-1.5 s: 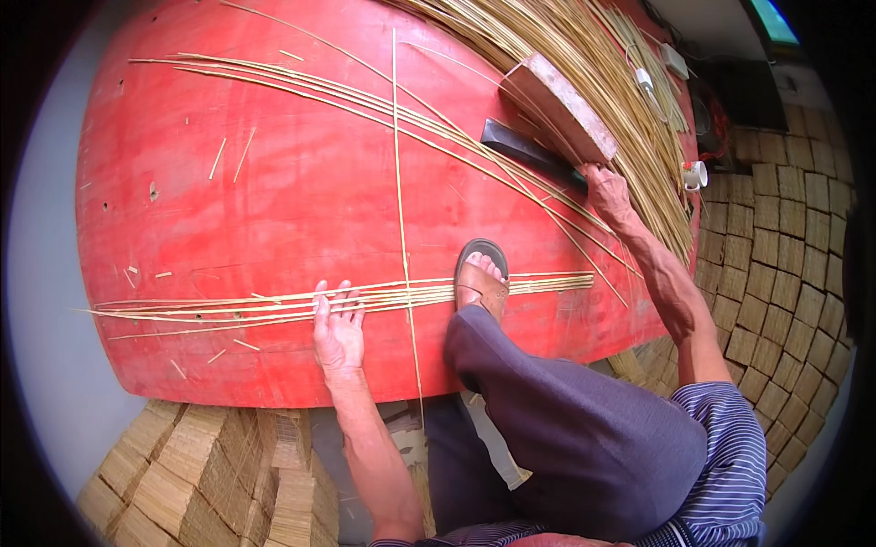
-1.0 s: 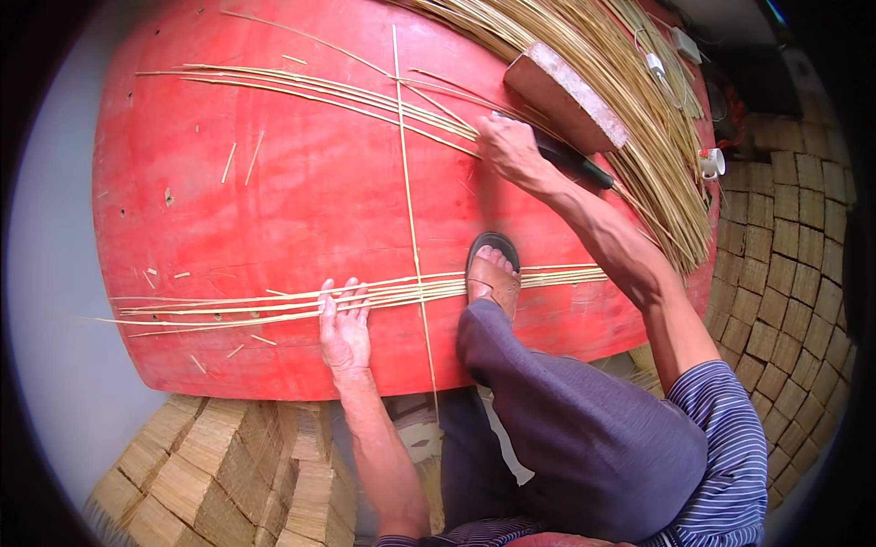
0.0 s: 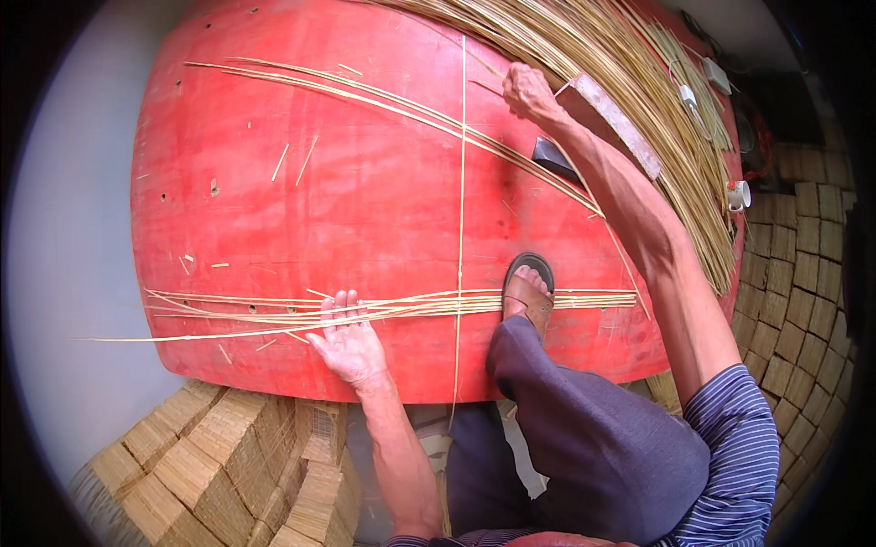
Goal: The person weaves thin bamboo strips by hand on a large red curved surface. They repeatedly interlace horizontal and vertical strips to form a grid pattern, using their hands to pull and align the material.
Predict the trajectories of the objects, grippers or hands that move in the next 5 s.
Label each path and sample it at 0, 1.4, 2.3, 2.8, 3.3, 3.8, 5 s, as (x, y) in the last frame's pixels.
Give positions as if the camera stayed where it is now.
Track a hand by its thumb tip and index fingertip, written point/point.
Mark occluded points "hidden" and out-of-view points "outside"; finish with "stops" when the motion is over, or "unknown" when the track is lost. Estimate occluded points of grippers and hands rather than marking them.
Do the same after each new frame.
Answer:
bundle of thin bamboo strips: (404, 306) (393, 303) (381, 298) stops
thin bamboo strip: (527, 107) (441, 252) (399, 280) (400, 278) (402, 281) (401, 280) (442, 281)
left hand: (306, 333)/(327, 299) (333, 297)/(324, 276) (378, 374)/(381, 366) (380, 378)/(386, 369) (382, 383)/(392, 373) (396, 338)/(385, 328) (465, 336)/(455, 334)
right hand: (505, 78)/(511, 93) (400, 271)/(397, 263) (423, 157)/(418, 145) (428, 134)/(426, 125) (429, 138)/(428, 131) (405, 246)/(411, 241) (468, 255)/(457, 245)

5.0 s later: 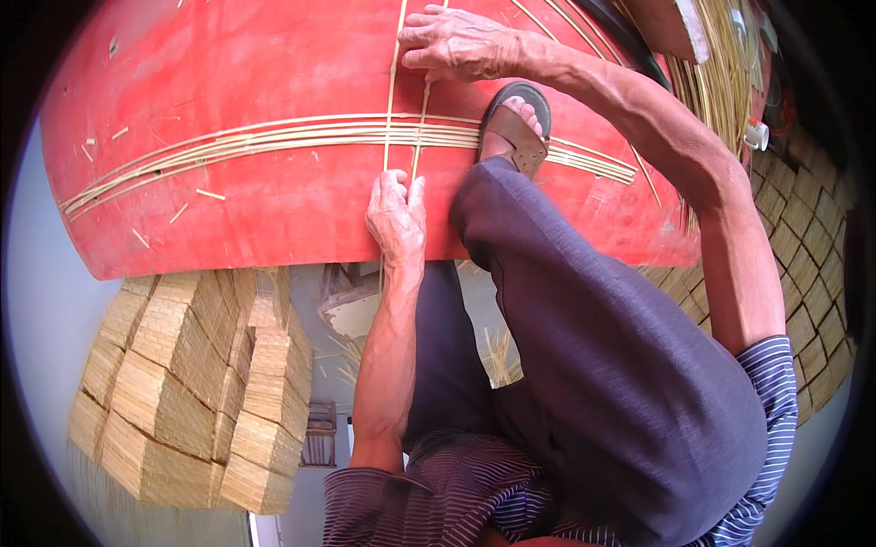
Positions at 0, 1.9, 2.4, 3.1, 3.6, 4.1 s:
bundle of thin bamboo strips: (356, 130) (356, 130) (329, 136) (324, 118) (276, 137) (294, 126)
thin bamboo strip: (390, 109) (393, 116) (372, 100) stops
left hand: (417, 182)/(404, 179) (401, 180)/(384, 165) (342, 128)/(333, 120) (344, 110)/(340, 97) (286, 159)/(283, 152) (293, 147)/(292, 135)
right hand: (429, 80)/(416, 64) (391, 74)/(394, 69) (529, 68)/(541, 74) (547, 138)/(553, 143) (376, 98)/(378, 82) (329, 118)/(340, 112)

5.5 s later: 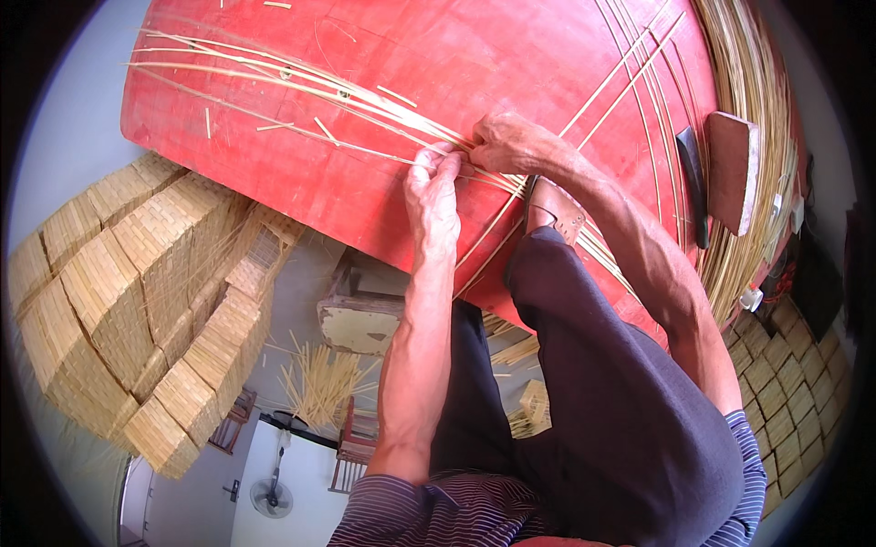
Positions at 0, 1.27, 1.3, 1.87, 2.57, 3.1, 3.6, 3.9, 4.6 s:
bundle of thin bamboo strips: (418, 129) (432, 130) (433, 130) (435, 135) (443, 142) (455, 141) (451, 145) (463, 150) (461, 146)
left hand: (451, 154)/(446, 143) (447, 151)/(421, 142) (446, 151)/(421, 142) (446, 143)/(433, 135) (460, 145)/(468, 153) (468, 150)/(482, 156) (466, 151)/(447, 133) (461, 142)/(462, 128) (363, 138)/(416, 111)
right hand: (481, 153)/(487, 150) (478, 153)/(492, 159) (480, 151)/(493, 160) (483, 159)/(494, 155) (497, 150)/(481, 148) (500, 151)/(493, 148) (493, 151)/(494, 151) (626, 127)/(630, 124) (663, 141)/(656, 140)

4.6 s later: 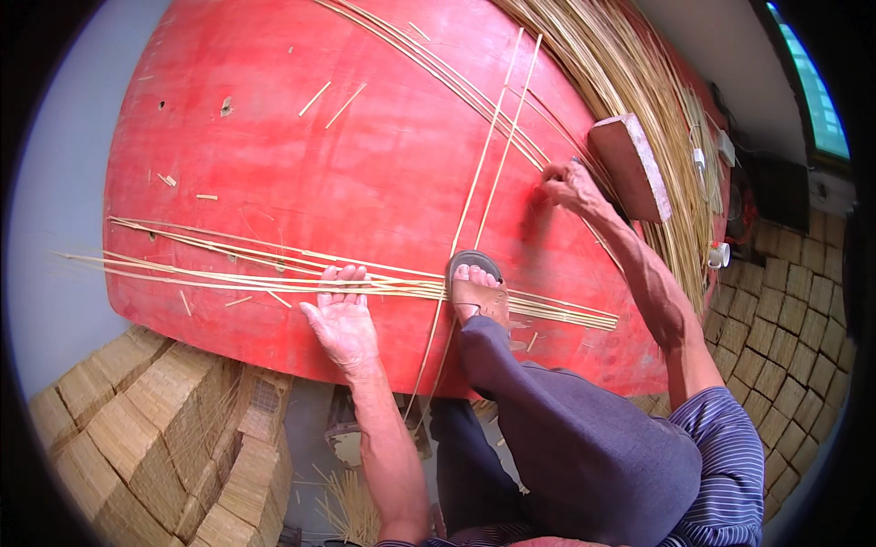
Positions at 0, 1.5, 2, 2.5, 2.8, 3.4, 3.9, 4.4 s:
thin bamboo strip: (527, 153) (399, 243) (408, 232) (408, 230) (407, 244) (406, 272) (416, 276) (417, 278)
left hand: (299, 304)/(331, 268) (356, 342)/(360, 338) (353, 347)/(359, 341) (352, 351)/(360, 344) (369, 349)/(387, 352) (405, 333)/(392, 317) (420, 336)/(406, 320) (420, 335)/(408, 320)
right hand: (550, 185)/(545, 188) (415, 189)/(420, 184) (447, 92)/(462, 78) (442, 103)/(460, 77) (448, 86)/(455, 80) (416, 245)/(417, 240) (426, 248)/(427, 244) (426, 252)/(432, 244)

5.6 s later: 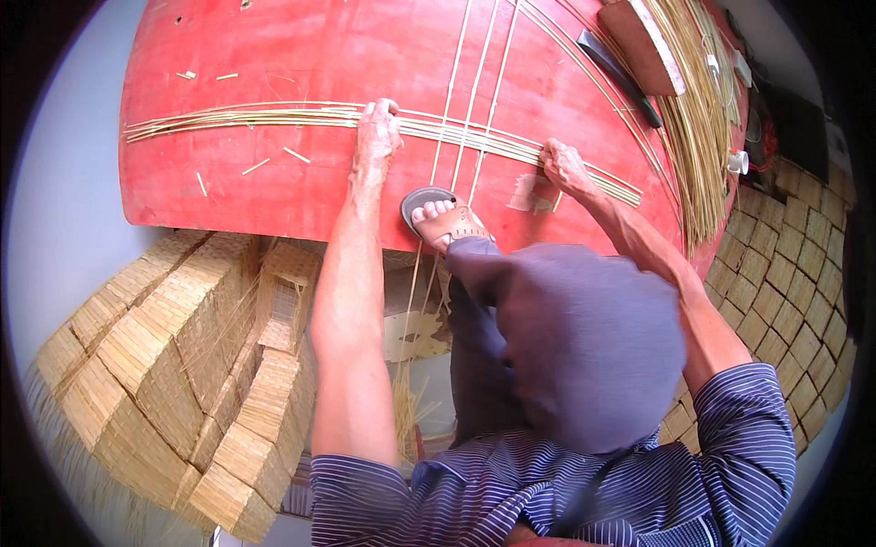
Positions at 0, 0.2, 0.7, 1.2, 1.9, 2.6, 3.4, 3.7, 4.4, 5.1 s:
thin bamboo strip: hidden hidden (406, 136) (414, 163) (412, 166) (413, 171) (422, 169) stops
thin bamboo strip: hidden hidden hidden hidden hidden hidden hidden (422, 131) (427, 145) (428, 155)
left hand: (395, 117)/(392, 108) (401, 123)/(403, 109) (410, 152)/(418, 139) (405, 176)/(411, 166) (401, 176)/(402, 168) (398, 182)/(401, 174) (425, 157)/(434, 138) (427, 162)/(434, 137) (421, 160)/(419, 143) (420, 167)/(422, 156)
right hand: (545, 151)/(546, 151) (550, 157)/(553, 156) (499, 167)/(496, 159) (493, 191)/(493, 189) (496, 192)/(501, 194) (495, 197)/(500, 199) (496, 179)/(498, 156) (496, 187)/(503, 160) (495, 196)/(497, 173) (497, 202)/(498, 180)

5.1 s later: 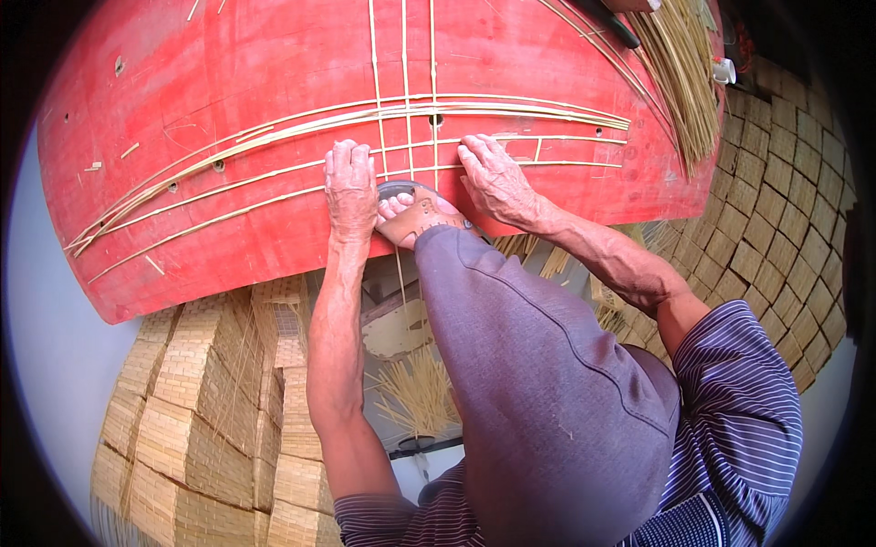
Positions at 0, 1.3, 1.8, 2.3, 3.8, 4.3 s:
thin bamboo strip: (359, 103) (359, 103) (359, 103) (359, 103) (363, 86) (366, 81)
left hand: (370, 161)/(367, 148) (360, 139)/(357, 121) (360, 147)/(355, 135) (360, 143)/(353, 136) (347, 86)/(344, 85) (346, 84)/(350, 77)
right hand: (470, 175)/(464, 150) (462, 128)/(455, 117) (459, 134)/(453, 128) (455, 131)/(455, 127) (465, 84)/(461, 77) (466, 82)/(461, 72)

